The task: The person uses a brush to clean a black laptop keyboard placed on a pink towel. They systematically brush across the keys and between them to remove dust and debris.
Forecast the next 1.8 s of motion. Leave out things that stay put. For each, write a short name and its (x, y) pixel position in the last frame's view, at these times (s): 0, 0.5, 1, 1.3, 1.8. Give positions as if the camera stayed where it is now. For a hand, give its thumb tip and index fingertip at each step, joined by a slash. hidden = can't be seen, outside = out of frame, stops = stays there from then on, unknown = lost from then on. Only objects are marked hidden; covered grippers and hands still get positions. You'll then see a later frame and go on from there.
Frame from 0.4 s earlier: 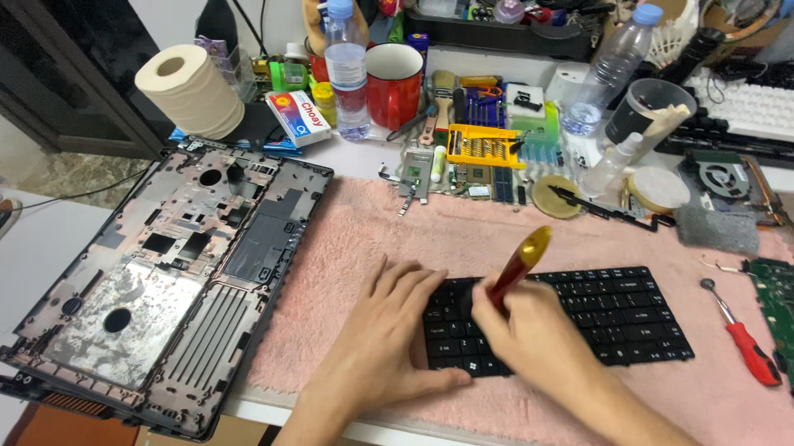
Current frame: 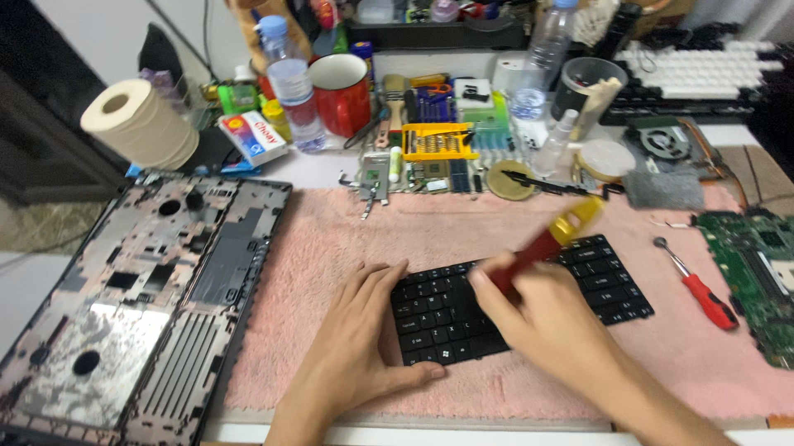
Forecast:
brush with red and gold handle: (536, 250) (483, 327) (496, 287) (538, 240) (575, 268)
left hand: (444, 376)/(407, 265) (439, 372)/(401, 259) (464, 371)/(416, 250) (462, 371)/(422, 255) (462, 372)/(424, 256)
right hand: (475, 282)/(489, 314) (467, 350)/(487, 379) (468, 312)/(484, 338) (484, 271)/(490, 295) (509, 293)/(510, 311)

